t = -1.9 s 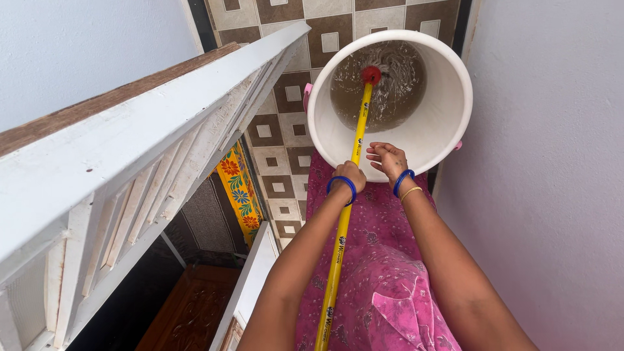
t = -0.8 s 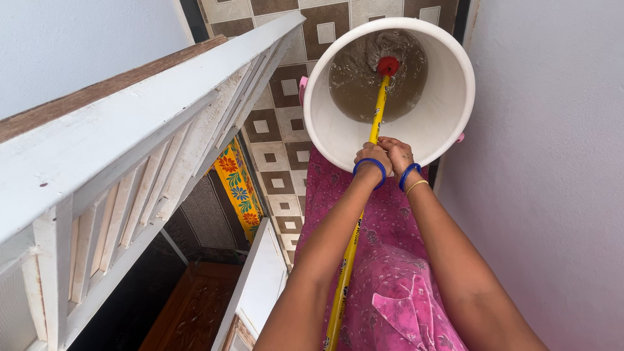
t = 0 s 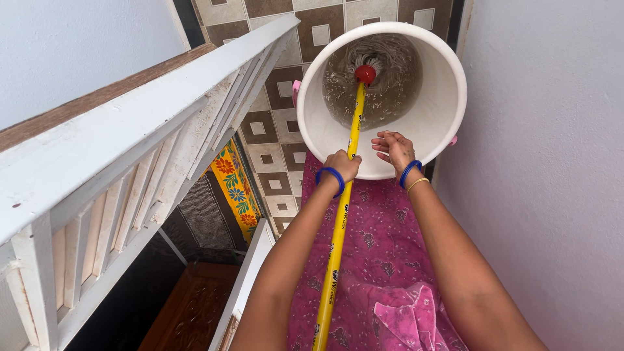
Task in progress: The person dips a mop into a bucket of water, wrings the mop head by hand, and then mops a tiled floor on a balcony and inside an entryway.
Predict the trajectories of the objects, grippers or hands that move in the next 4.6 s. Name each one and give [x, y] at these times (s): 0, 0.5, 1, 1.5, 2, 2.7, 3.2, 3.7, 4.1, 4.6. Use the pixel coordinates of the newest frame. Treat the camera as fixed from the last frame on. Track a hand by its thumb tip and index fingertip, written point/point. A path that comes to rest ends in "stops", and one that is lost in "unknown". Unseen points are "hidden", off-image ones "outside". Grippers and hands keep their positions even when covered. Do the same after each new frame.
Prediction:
string mop with yellow handle: [347, 190] [345, 192] [354, 191] [347, 195] [362, 192] [357, 193] [362, 192] [365, 198] [371, 191] [369, 150]
left hand: [359, 157]/[351, 162] [355, 165]/[357, 177] [369, 158]/[373, 167] [369, 153]/[354, 153] [376, 175]/[371, 192] [373, 162]/[365, 178] [378, 159]/[372, 165] [383, 162]/[373, 171] [370, 196]/[358, 214] [390, 140]/[366, 138]

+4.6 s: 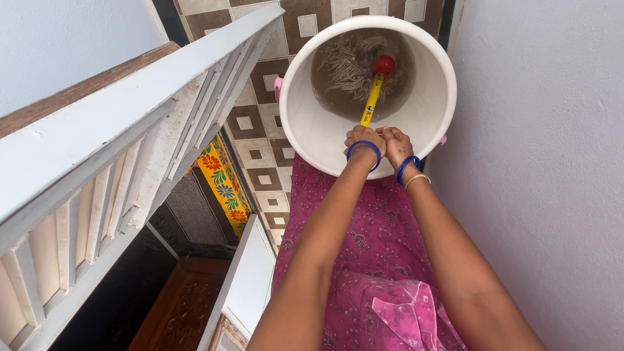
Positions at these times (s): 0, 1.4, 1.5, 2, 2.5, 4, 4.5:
string mop with yellow handle: [359, 146] [342, 194] [338, 190] [336, 190] [337, 193] [362, 219] [345, 223]
left hand: [380, 137]/[356, 134] [351, 156]/[344, 174] [346, 171]/[338, 189] [356, 136]/[348, 141] [337, 160]/[341, 183] [354, 202]/[402, 175] [336, 208]/[368, 179]
right hand: [385, 127]/[377, 131] [382, 132]/[374, 136] [382, 133]/[374, 137] [380, 129]/[373, 133] [370, 122]/[357, 128] [398, 141]/[356, 107] [435, 106]/[389, 93]

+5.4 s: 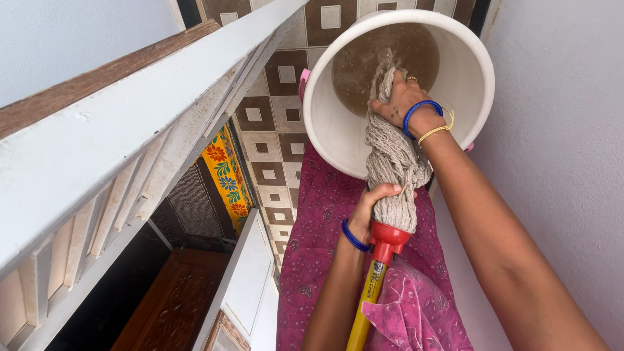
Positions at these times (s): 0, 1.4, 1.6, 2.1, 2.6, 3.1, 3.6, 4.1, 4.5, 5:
string mop with yellow handle: [394, 214] [396, 221] [405, 220] [383, 231] [370, 241] [366, 237] [368, 238] [401, 219] [412, 212] [419, 212]
left hand: [400, 189]/[403, 182] [397, 196]/[361, 160] [414, 191]/[371, 151] [374, 199]/[404, 194] [352, 228]/[392, 221] [357, 227]/[378, 226] [331, 201]/[392, 188] [398, 185]/[407, 187] [392, 175]/[403, 178] [399, 172]/[404, 169]
right hand: [374, 104]/[401, 79] [383, 108]/[397, 105] [372, 118]/[389, 111] [376, 124]/[390, 111] [425, 104]/[388, 97] [455, 113]/[420, 94] [402, 113]/[407, 96] [389, 108]/[394, 105] [384, 104]/[391, 98] [382, 99]/[397, 89]

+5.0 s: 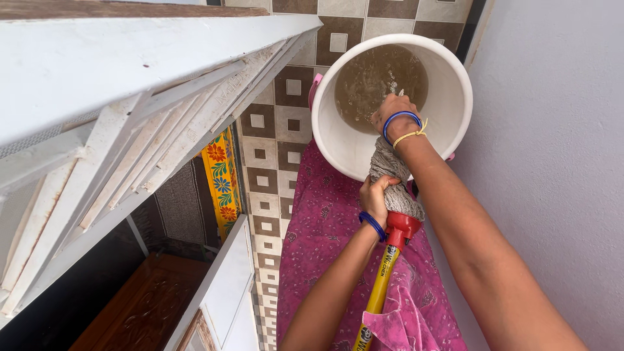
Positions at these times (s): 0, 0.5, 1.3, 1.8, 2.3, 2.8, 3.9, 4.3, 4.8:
string mop with yellow handle: [404, 218] [407, 221] [368, 190] [361, 179] [358, 167] [361, 169] [368, 211] [371, 228] [371, 271]
left hand: [388, 179]/[393, 177] [394, 177]/[393, 175] [362, 130]/[372, 124] [377, 101]/[392, 96] [378, 81]/[390, 74] [381, 91]/[391, 83] [348, 144]/[359, 133] [333, 161]/[362, 148] [335, 211]/[360, 195]
right hand: [377, 116]/[390, 109] [386, 110]/[387, 105] [396, 102]/[382, 99] [396, 76]/[396, 71] [404, 60]/[402, 63] [409, 71]/[403, 71] [399, 117]/[403, 110] [403, 120]/[406, 114] [388, 176]/[375, 155]

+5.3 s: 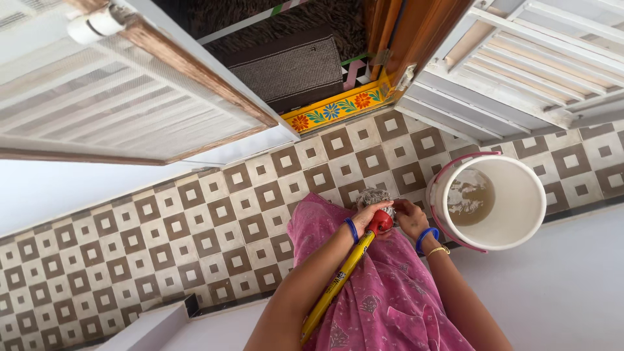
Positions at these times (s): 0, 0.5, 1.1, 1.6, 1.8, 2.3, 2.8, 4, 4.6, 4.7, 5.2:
string mop with yellow handle: [351, 261] [308, 303] [209, 296] [170, 178] [151, 154] [68, 158] outside outside outside outside outside
left hand: [390, 202]/[389, 207] [369, 190]/[353, 191] [365, 191]/[351, 190] [302, 189]/[296, 188] [241, 216]/[234, 216] [106, 259]/[106, 256] outside/[7, 274] outside outside outside outside
right hand: [398, 213]/[394, 203] [349, 202]/[341, 190] [313, 267]/[326, 252] [239, 216]/[258, 206] [196, 209]/[213, 205] [132, 229]/[145, 229] [108, 243]/[120, 234] outside outside outside outside

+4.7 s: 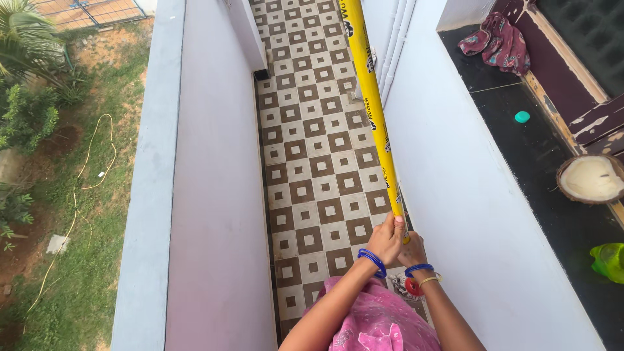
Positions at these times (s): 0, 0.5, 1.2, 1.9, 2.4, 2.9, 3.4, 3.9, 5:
string mop with yellow handle: [383, 146] [381, 71] outside outside outside outside outside outside outside
left hand: [401, 216]/[402, 217] [387, 126]/[385, 135] [341, 11]/[342, 25] outside outside outside outside outside outside
right hand: [390, 236]/[397, 244] [375, 162]/[382, 170] [340, 65]/[344, 71] outside outside outside outside outside outside

